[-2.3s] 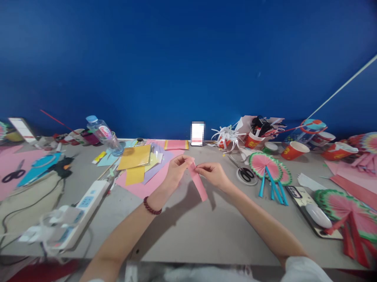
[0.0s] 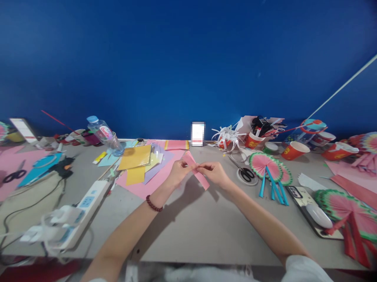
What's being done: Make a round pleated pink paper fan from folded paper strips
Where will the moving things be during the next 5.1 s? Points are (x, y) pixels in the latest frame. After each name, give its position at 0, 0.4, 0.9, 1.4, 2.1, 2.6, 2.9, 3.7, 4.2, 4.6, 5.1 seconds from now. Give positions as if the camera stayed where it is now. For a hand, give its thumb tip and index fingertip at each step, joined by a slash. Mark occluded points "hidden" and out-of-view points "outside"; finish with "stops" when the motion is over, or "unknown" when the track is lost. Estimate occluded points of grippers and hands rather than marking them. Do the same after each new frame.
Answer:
pleated pink paper strip with yellow ends: (196, 171) (193, 167) (194, 166) (191, 164) (190, 162) (186, 159) (186, 159) (194, 157) (196, 164) (201, 167) (202, 168)
left hand: (198, 164)/(196, 165) (194, 160)/(193, 165) (198, 163)/(196, 165) (193, 159)/(190, 166) (195, 161)/(194, 161) (193, 159)/(190, 163) (193, 159)/(191, 161) (185, 154)/(183, 157) (200, 167)/(202, 159) (199, 167)/(200, 166) (199, 168)/(202, 169)
right hand: (197, 168)/(195, 171) (197, 170)/(194, 170) (199, 166)/(195, 170) (198, 169)/(195, 170) (200, 165)/(197, 169) (199, 168)/(197, 167) (199, 168)/(198, 167) (207, 159)/(207, 154) (207, 162)/(203, 154) (202, 168)/(200, 165) (204, 168)/(200, 168)

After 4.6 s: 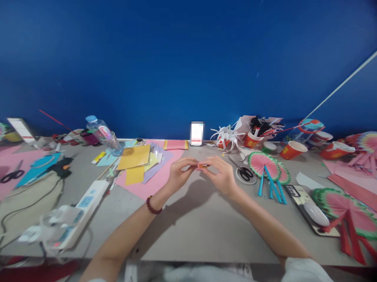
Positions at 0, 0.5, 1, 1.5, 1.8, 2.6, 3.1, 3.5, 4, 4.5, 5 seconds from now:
left hand: (198, 166)/(199, 166) (198, 167)/(201, 168) (201, 169)/(201, 168) (190, 166)/(190, 163) (188, 163)/(190, 167) (187, 171)/(190, 171) (185, 169)/(187, 170) (183, 170)/(187, 170) (186, 165)/(188, 167) (186, 166)/(188, 167) (184, 165)/(185, 168)
right hand: (201, 168)/(198, 164) (202, 168)/(199, 167) (201, 169)/(200, 169) (206, 169)/(201, 176) (206, 167)/(201, 168) (208, 168)/(208, 171) (207, 166)/(207, 168) stops

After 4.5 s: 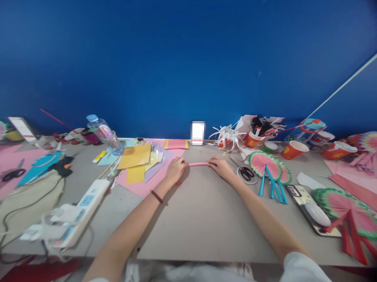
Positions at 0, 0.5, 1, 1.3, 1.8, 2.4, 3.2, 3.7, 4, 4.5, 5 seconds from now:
pleated pink paper strip with yellow ends: (198, 164) (198, 165) (197, 165) (197, 164) (197, 165) (197, 165) (197, 165) (198, 164) (198, 165) (198, 170) (202, 171)
left hand: (187, 165)/(189, 166) (185, 164)/(185, 168) (184, 166)/(183, 170) (183, 167)/(184, 170) (183, 169)/(184, 170) (192, 176)/(191, 167) (196, 178)/(195, 168) (190, 170)/(194, 166) (192, 169)/(193, 165) (199, 164)/(202, 162) (199, 167)/(204, 162)
right hand: (208, 164)/(206, 165) (209, 164)/(208, 166) (210, 166)/(209, 168) (211, 166)/(209, 167) (211, 167)/(209, 168) (204, 174)/(201, 164) (200, 176)/(198, 165) (209, 164)/(206, 163) (209, 164)/(207, 165) (204, 162)/(207, 160) (206, 165)/(206, 165)

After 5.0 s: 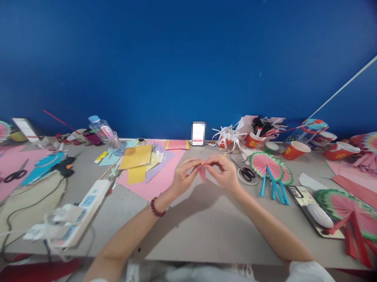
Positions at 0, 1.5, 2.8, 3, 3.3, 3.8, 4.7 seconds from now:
pleated pink paper strip with yellow ends: (203, 172) (202, 178) (207, 171) (210, 168) (211, 165) (209, 163) (206, 173)
left hand: (199, 168)/(205, 163) (208, 171)/(208, 176) (208, 173)/(210, 178) (210, 177)/(212, 178) (209, 176)/(211, 174) (202, 168)/(203, 167) (205, 175)/(202, 180)
right hand: (207, 165)/(206, 166) (211, 158)/(213, 160) (215, 155)/(218, 158) (216, 152)/(219, 156) (218, 151)/(221, 154) (219, 161)/(219, 161) (201, 178)/(199, 179)

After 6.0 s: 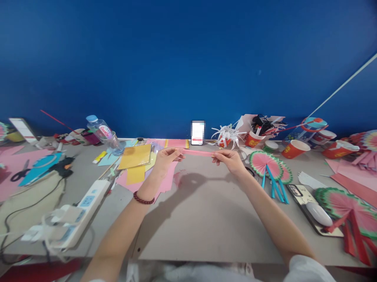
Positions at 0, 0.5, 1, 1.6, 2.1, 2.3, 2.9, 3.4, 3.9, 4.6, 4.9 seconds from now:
pleated pink paper strip with yellow ends: (197, 154) (196, 155) (194, 160) (195, 166) (198, 163) (198, 163) (200, 169) (198, 168) (201, 172) stops
left hand: (183, 150)/(182, 153) (181, 149)/(181, 153) (183, 151)/(180, 158) (195, 160)/(192, 158) (199, 165)/(201, 161) (198, 167)/(200, 161) (203, 175)/(208, 165) (201, 170)/(206, 167) (206, 187)/(212, 173) (203, 176)/(214, 175) (202, 176)/(214, 174)
right hand: (214, 154)/(212, 155) (211, 157)/(210, 158) (208, 167)/(208, 167) (198, 169)/(197, 167) (199, 169)/(197, 167) (205, 164)/(202, 162) (202, 170)/(199, 168) (197, 180)/(197, 166) (203, 185)/(197, 171) (201, 176)/(197, 174) (201, 175)/(197, 174)

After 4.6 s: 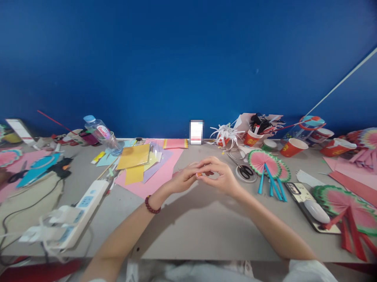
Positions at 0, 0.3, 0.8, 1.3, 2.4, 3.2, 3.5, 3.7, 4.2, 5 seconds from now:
pleated pink paper strip with yellow ends: (200, 172) (199, 172) (200, 169) (200, 169) (201, 170) (201, 166) (200, 166) (200, 168) (205, 169) (215, 168)
left hand: (201, 175)/(212, 174) (200, 175)/(212, 173) (199, 170)/(203, 169) (199, 170)/(203, 169) (200, 171)/(205, 169) (202, 170)/(204, 174) (201, 168)/(204, 168) (202, 170)/(204, 171) (179, 150)/(179, 142) (176, 145)/(181, 145)
right hand: (199, 175)/(195, 174) (199, 174)/(196, 173) (200, 171)/(198, 169) (201, 170)/(197, 168) (203, 170)/(199, 170) (210, 155)/(208, 153) (203, 160)/(201, 160) (202, 161)/(200, 162) (203, 161)/(202, 162) (207, 167)/(205, 163)

